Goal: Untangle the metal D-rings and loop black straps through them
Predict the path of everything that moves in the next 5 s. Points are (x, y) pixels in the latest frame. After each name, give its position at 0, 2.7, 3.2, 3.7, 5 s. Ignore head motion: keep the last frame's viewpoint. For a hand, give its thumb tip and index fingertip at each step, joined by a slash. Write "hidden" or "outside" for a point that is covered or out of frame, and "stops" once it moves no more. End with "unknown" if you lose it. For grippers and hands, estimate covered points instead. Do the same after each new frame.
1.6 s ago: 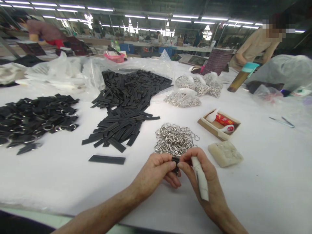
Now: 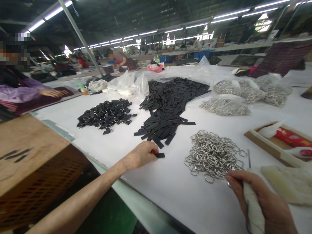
white-handled awl tool: (253, 205) hidden hidden (230, 204) (242, 204)
black strap: (157, 155) hidden hidden (153, 152) (207, 174)
left hand: (157, 158)/(158, 158) (143, 151)/(148, 147) (155, 139)/(153, 129) (146, 147)/(152, 144) (212, 174)/(213, 176)

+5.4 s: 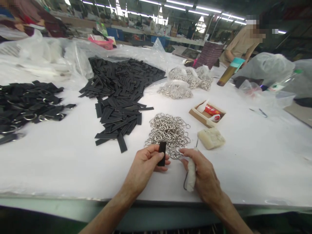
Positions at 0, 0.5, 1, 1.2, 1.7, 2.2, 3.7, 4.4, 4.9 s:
white-handled awl tool: (191, 173) (181, 164) (190, 161) (190, 162) (186, 181) (186, 186) (191, 171) (195, 173) (193, 173)
black strap: (162, 153) (163, 157) (166, 162) (166, 162) (164, 156) (168, 159) (169, 159) (171, 163) (171, 160)
metal D-ring: (179, 152) (176, 149) (172, 153) (172, 154) (164, 153) (168, 160) (171, 165) hidden hidden
left hand: (166, 152)/(167, 153) (166, 156)/(170, 157) (167, 160)/(171, 168) (168, 161)/(172, 170) (167, 155)/(169, 148) (173, 164)/(174, 158) (174, 162)/(178, 163) (176, 167)/(180, 163) (177, 165)/(182, 165)
right hand: (186, 160)/(180, 153) (180, 151)/(176, 153) (177, 150)/(177, 149) (177, 152)/(177, 153) (178, 168)/(171, 166) (179, 173)/(172, 175) (175, 160)/(181, 159) (178, 162)/(182, 160) (178, 160)/(183, 161)

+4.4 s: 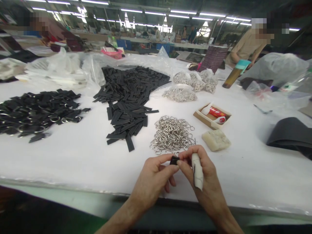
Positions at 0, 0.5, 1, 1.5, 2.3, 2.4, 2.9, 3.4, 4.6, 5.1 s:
white-handled awl tool: (197, 170) (195, 170) (193, 170) (192, 170) (193, 171) (197, 172) (265, 184) (268, 157) (255, 164) (241, 162)
black strap: (174, 161) (175, 159) (175, 158) (174, 158) (174, 159) (174, 161) (178, 158) (188, 152) (189, 155) (191, 156)
metal D-ring: hidden hidden hidden hidden hidden (178, 164) (181, 162) (190, 157) (192, 160) (194, 161)
left hand: (179, 165)/(183, 162) (180, 163)/(185, 163) (179, 162)/(183, 166) (178, 162)/(182, 165) (179, 163)/(181, 166) (179, 162)/(181, 166) (183, 159)/(183, 164) (194, 152)/(193, 159) (194, 157)/(196, 160) (195, 158)/(198, 162)
right hand: (181, 160)/(185, 158) (181, 158)/(185, 159) (181, 157)/(184, 159) (179, 158)/(183, 159) (180, 159)/(183, 159) (182, 159)/(186, 160) (232, 160)/(225, 153) (242, 139)/(242, 149) (232, 149)/(230, 158) (219, 149)/(219, 159)

